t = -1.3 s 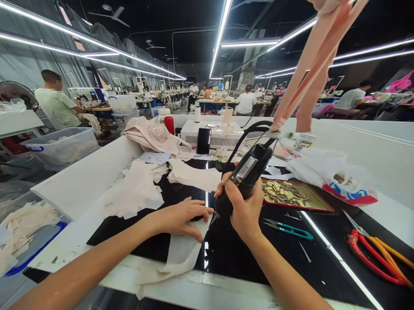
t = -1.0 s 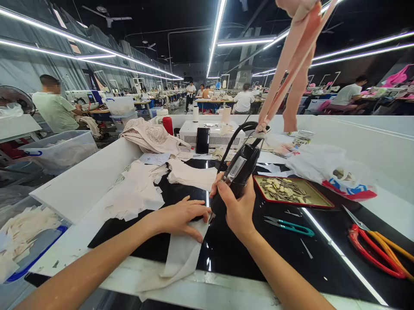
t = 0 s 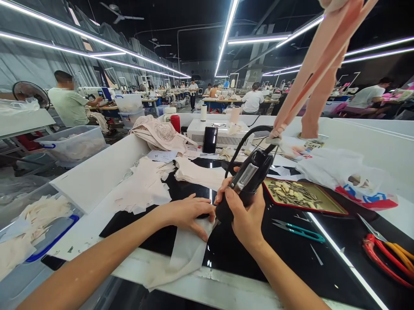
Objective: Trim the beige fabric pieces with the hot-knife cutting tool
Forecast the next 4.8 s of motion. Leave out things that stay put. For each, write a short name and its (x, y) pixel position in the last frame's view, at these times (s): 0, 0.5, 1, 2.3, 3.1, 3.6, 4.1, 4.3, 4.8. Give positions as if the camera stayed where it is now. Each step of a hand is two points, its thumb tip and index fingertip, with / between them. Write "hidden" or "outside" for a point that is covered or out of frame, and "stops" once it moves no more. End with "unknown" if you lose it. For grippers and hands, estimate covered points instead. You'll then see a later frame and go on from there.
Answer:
black hot-knife cutting tool: (246, 179) (248, 184) (252, 181) (268, 191) (285, 203) (282, 201) (233, 171) (230, 171) (237, 173)
beige fabric piece: (188, 249) (187, 249) (188, 250) (196, 241) (191, 245) (190, 253) stops
left hand: (208, 241)/(212, 225) (208, 244)/(213, 225) (208, 244)/(214, 225) (197, 216)/(206, 219) (199, 221)/(201, 226) (196, 226)/(202, 228) stops
right hand: (224, 187)/(233, 183) (224, 191)/(235, 179) (227, 188)/(239, 178) (241, 195)/(253, 181) (248, 208)/(261, 193) (246, 205)/(259, 192) (212, 176)/(223, 167) (210, 177)/(221, 168) (213, 178)/(225, 168)

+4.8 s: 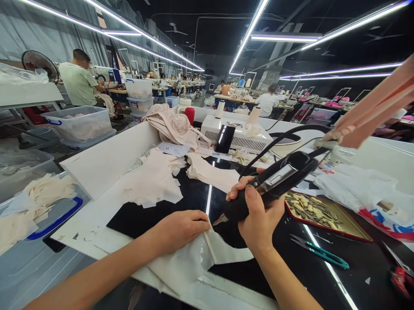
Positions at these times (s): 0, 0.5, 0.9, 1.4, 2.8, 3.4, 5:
black hot-knife cutting tool: (273, 183) (268, 188) (289, 191) (276, 189) (332, 223) (309, 209) hidden
beige fabric piece: (199, 257) (197, 257) (206, 257) (209, 255) (228, 255) (221, 252) (194, 232)
left hand: (204, 229)/(210, 233) (204, 229)/(211, 231) (215, 237)/(215, 238) (210, 242)/(215, 243) (220, 255)/(225, 254) (217, 260)/(227, 256) (217, 255)/(221, 254)
right hand: (243, 184)/(256, 174) (243, 189)/(255, 181) (262, 194)/(275, 183) (251, 193)/(263, 185) (294, 223)/(312, 209) (277, 211)/(292, 198) unknown

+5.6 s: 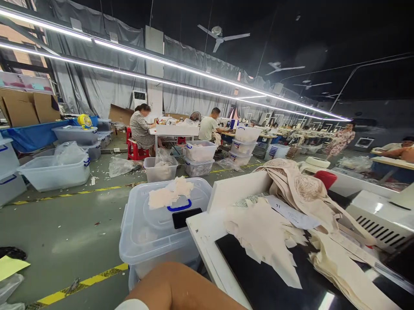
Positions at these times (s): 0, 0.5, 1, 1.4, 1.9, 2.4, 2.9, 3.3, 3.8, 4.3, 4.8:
beige fabric piece: outside outside outside outside (374, 293) outside stops
beige fabric piece: hidden hidden hidden hidden hidden (259, 232) (261, 231) (288, 285) (295, 308) outside outside

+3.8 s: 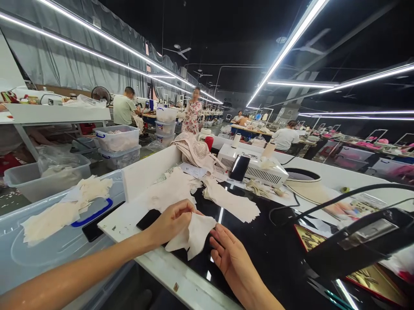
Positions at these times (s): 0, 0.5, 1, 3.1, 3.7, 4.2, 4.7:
black hot-knife cutting tool: (356, 243) (356, 243) (356, 243) (366, 229) (345, 259) (322, 253) (321, 256)
beige fabric piece: (193, 233) (199, 256) (198, 255) (205, 240) stops
left hand: (197, 218)/(194, 219) (206, 222)/(206, 228) (217, 233)/(198, 241) (231, 291)/(232, 283) (229, 276)/(231, 286) (232, 278)/(233, 288) (236, 280)/(235, 283)
right hand: (215, 225)/(213, 224) (212, 237)/(203, 241) (209, 261)/(204, 268) (340, 232)/(365, 214) (309, 256)/(315, 226) (286, 248)/(294, 223) (282, 249)/(292, 224)

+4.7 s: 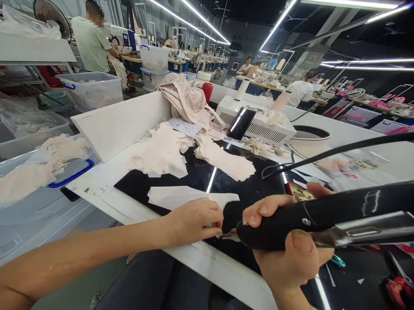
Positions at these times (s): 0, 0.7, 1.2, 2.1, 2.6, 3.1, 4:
black hot-knife cutting tool: (333, 221) (333, 221) (330, 224) (334, 217) (336, 218) (335, 219) (370, 194)
beige fabric piece: (193, 197) (193, 197) (192, 197) (191, 197) (191, 197) (191, 196) (179, 199)
left hand: (220, 231)/(219, 234) (217, 226)/(218, 233) (215, 238)/(219, 235) (214, 235)/(220, 234) (214, 235)/(220, 234) (212, 237)/(221, 226) (228, 224)/(238, 223)
right hand: (293, 222)/(308, 187) (293, 221)/(311, 188) (294, 221)/(309, 193) (290, 213)/(311, 185) (290, 212)/(313, 184) (283, 213)/(304, 188) (303, 186)/(322, 173)

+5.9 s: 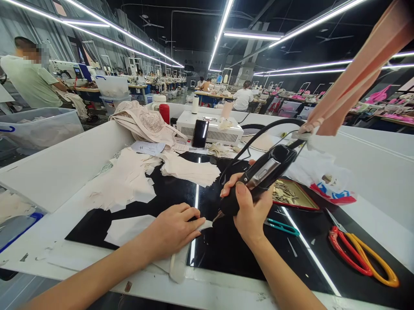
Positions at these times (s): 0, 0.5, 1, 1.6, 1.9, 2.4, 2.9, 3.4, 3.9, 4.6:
black hot-knife cutting tool: (257, 177) (257, 176) (255, 177) (262, 175) (257, 176) (258, 178) (263, 183) (266, 187) stops
beige fabric piece: (146, 225) (146, 225) (147, 225) (148, 225) (148, 225) (148, 226) (148, 226) (146, 226) (154, 227) (155, 225)
left hand: (200, 232)/(205, 222) (197, 234)/(204, 221) (198, 233)/(204, 221) (203, 231)/(210, 230) (204, 230)/(211, 230) (204, 230)/(211, 230) (204, 229)/(210, 230) (188, 231)/(196, 234) (186, 231)/(189, 243) (201, 245)/(191, 232)
right hand: (235, 181)/(246, 174) (234, 180)/(246, 175) (232, 182)/(243, 179) (236, 180)/(248, 176) (235, 181)/(246, 177) (234, 183)/(246, 179) (237, 187)/(249, 172) (237, 191)/(252, 174) stops

